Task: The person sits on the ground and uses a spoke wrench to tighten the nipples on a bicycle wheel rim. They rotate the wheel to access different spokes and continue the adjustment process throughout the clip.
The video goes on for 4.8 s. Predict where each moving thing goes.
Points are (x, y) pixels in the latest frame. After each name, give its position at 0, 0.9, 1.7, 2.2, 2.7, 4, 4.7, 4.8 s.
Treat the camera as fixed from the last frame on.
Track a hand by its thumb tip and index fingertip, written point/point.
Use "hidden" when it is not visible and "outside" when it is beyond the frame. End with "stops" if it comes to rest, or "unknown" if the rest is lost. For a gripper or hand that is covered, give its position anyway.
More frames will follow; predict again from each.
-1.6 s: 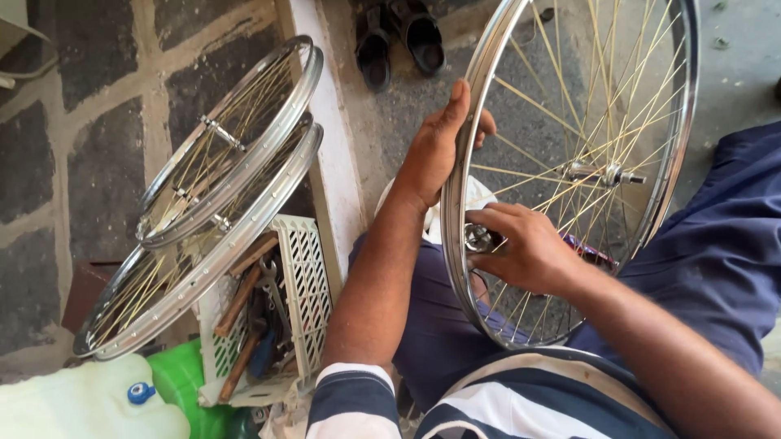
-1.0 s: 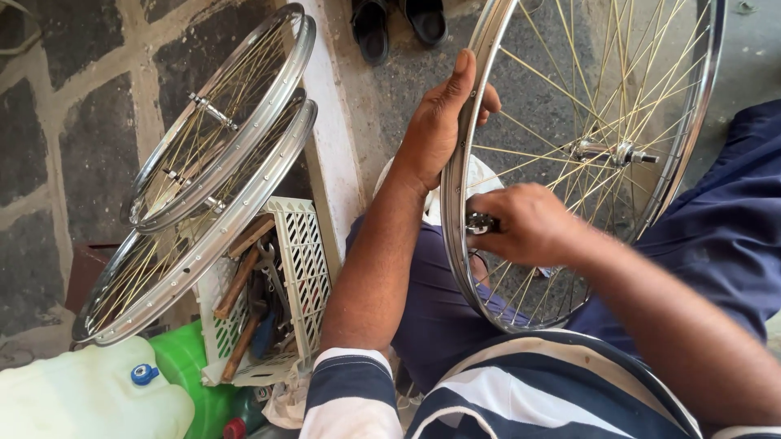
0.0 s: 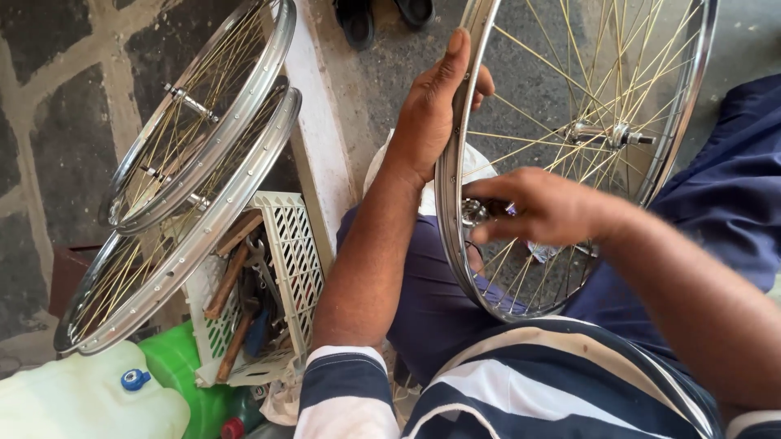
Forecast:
left hand: (451, 44)/(486, 94) (458, 44)/(488, 93) (458, 42)/(490, 89) (455, 42)/(490, 88) (458, 30)/(491, 46) (455, 46)/(487, 83) stops
right hand: (476, 236)/(486, 217) (479, 235)/(485, 216) (469, 227)/(477, 206) (469, 215)/(465, 189) (470, 217)/(475, 207) (469, 213)/(462, 203) (467, 225)/(479, 203) (467, 222)/(472, 207)

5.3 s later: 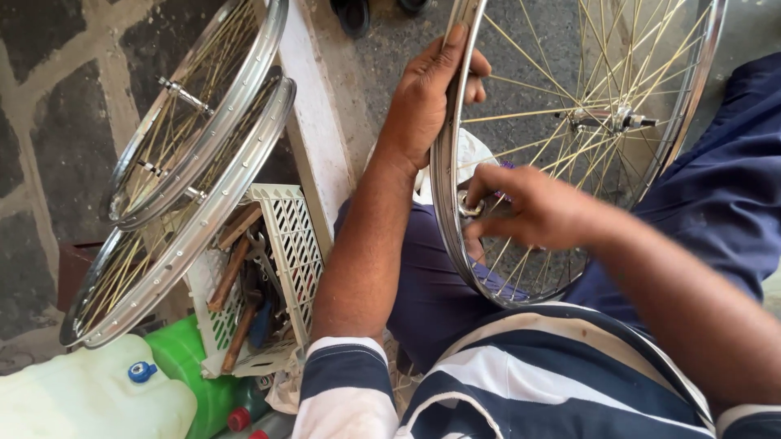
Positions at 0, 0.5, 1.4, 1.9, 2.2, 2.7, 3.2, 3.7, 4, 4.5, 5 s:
silver spoked bicycle wheel: (596, 118) (592, 118) (581, 117) (593, 120) (601, 115) (592, 128) (596, 127) (597, 119) (598, 122) (609, 122) (609, 128)
round metal spoke wrench: (470, 204) (471, 202) (487, 204) (472, 210) (471, 213) (472, 209) (477, 213) (468, 209) (474, 212) (471, 212) (475, 237)
left hand: (454, 34)/(485, 71) (457, 35)/(487, 67) (474, 46)/(504, 43) (445, 39)/(479, 42) (445, 43)/(477, 33) (481, 74)/(482, 39) (485, 67)/(482, 14) (487, 57)/(482, 4) (484, 61)/(482, 6) (472, 34)/outside (461, 17)/(502, 15)
right hand: (474, 228)/(479, 206) (476, 216)/(473, 197) (491, 226)/(485, 199) (479, 227)/(466, 205) (468, 228)/(473, 204) (479, 233)/(470, 218) (484, 233)/(468, 199) (471, 229)/(476, 210) (476, 238)/(487, 218) (474, 220)/(475, 205) (503, 252)/(481, 237)

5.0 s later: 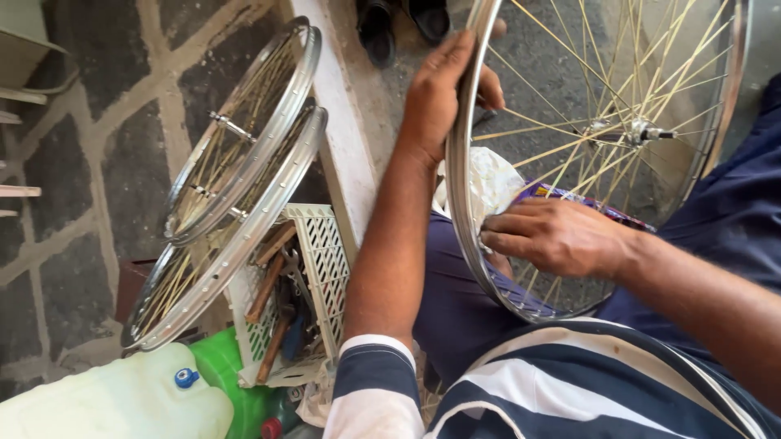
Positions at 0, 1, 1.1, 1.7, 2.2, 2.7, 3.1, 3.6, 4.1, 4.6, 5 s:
silver spoked bicycle wheel: (608, 129) (590, 121) (592, 119) (598, 127) (571, 137) (572, 127) (584, 120) (599, 118) (601, 122) stops
round metal spoke wrench: (484, 239) (517, 219) (514, 234) (479, 215) (508, 203) (505, 197) (490, 210) (484, 209) stops
left hand: (459, 35)/(499, 31) (450, 52)/(482, 66) (453, 54)/(479, 72) (463, 59)/(488, 85) (499, 39)/(533, 54) (497, 34)/(532, 51) (466, 56)/(494, 66) (459, 54)/(485, 76) (460, 58)/(484, 86) stops
right hand: (513, 253)/(490, 239) (528, 226)/(518, 213) (528, 239)/(514, 224) (483, 226)/(479, 205) (504, 228)/(497, 197) (512, 215)/(510, 190) (489, 223)/(489, 195) (482, 233)/(474, 199) (491, 237)/(483, 219) (489, 223)/(489, 206) (492, 230)/(482, 205)

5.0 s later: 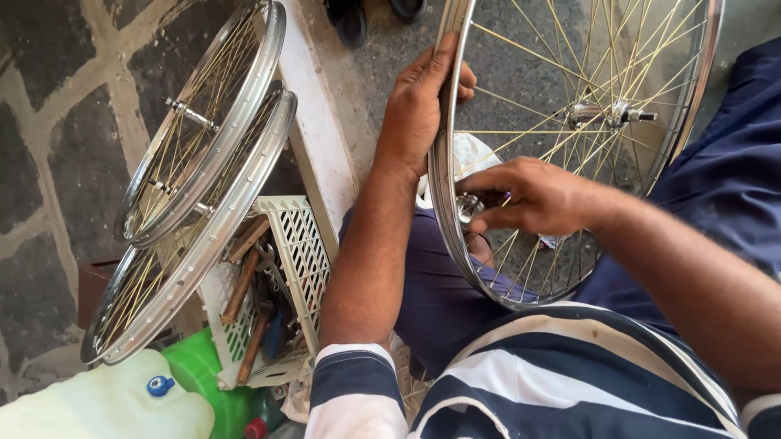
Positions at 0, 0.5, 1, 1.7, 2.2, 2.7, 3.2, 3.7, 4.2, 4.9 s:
silver spoked bicycle wheel: (592, 115) (593, 117) (593, 109) (559, 107) (568, 112) (576, 73) (576, 75) (553, 91) (564, 109) (569, 111)
round metal spoke wrench: (469, 206) (467, 209) (470, 201) (468, 224) (472, 189) (454, 170) (457, 139) (450, 180) (442, 200) (440, 195)
left hand: (445, 42)/(474, 72) (448, 42)/(472, 75) (449, 37)/(474, 62) (398, 33)/(433, 18) (422, 40)/(449, 57) outside/(436, 13) outside (421, 35)/(435, 23) (405, 38)/(434, 62) (408, 41)/(436, 67)
right hand: (478, 225)/(468, 199) (477, 223)/(479, 203) (474, 224)/(463, 202) (479, 234)/(465, 217) (479, 213)/(480, 189) (467, 186)/(461, 161) (451, 167)/(451, 137) (450, 206)/(441, 172) (448, 215)/(447, 194) (448, 211)/(440, 192)

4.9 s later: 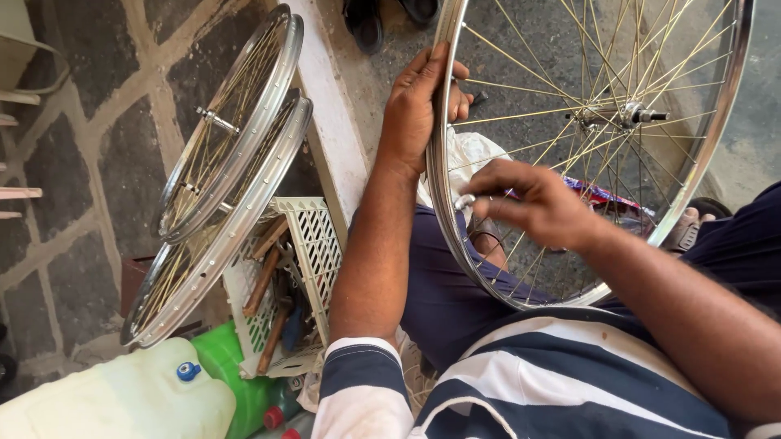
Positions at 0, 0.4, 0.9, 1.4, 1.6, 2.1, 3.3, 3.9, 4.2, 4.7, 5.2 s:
silver spoked bicycle wheel: (600, 116) (603, 121) (596, 125) (583, 121) (590, 112) (596, 126) (594, 113) (586, 116) (585, 105) (570, 119) (577, 113)
round metal spoke wrench: (465, 201) (467, 207) (468, 210) (467, 211) (464, 202) (478, 215) (456, 216) (471, 246) (486, 269) (478, 186) (477, 180)
left hand: (435, 51)/(462, 75) (439, 50)/(466, 75) (441, 56)/(469, 77) (436, 58)/(464, 79) (440, 45)/(466, 70) (473, 73)/(476, 79) (449, 66)/(450, 4) (423, 31)/(460, 31) (422, 31)/(456, 32) (437, 42)/(464, 63) (441, 38)/(471, 60)
right hand: (473, 217)/(465, 198) (471, 225)/(467, 200) (473, 222)/(475, 204) (472, 226)/(464, 208) (471, 211)/(470, 200) (478, 223)/(481, 204) (461, 234)/(458, 208) (475, 256)/(469, 239) (486, 266)/(486, 254) (488, 183)/(473, 170) (483, 179)/(484, 169)

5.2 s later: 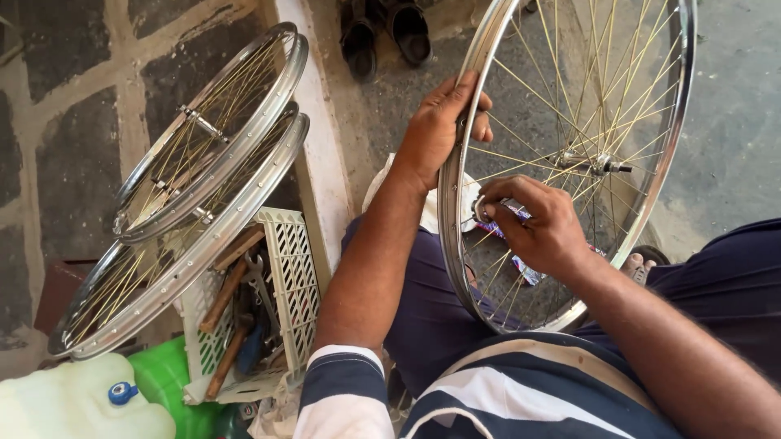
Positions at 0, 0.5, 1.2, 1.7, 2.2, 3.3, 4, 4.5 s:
silver spoked bicycle wheel: (577, 161) (574, 164) (580, 159) (582, 153) (566, 152) (562, 147) (581, 156) hidden
round metal spoke wrench: (482, 210) (470, 222) (473, 224) (475, 223) (462, 209) (447, 227) (458, 240) (455, 247)
left hand: (465, 76)/(488, 100) (463, 82)/(486, 104) (466, 79)/(489, 92) (465, 76)/(487, 99) outside outside outside unknown
right hand: (488, 209)/(489, 200) (482, 225)/(474, 216) (469, 241)/(475, 220) (479, 239)/(482, 220) (466, 223)/(470, 197) (446, 248)/(439, 216) (462, 247)/(458, 228) (456, 261)/(460, 239)

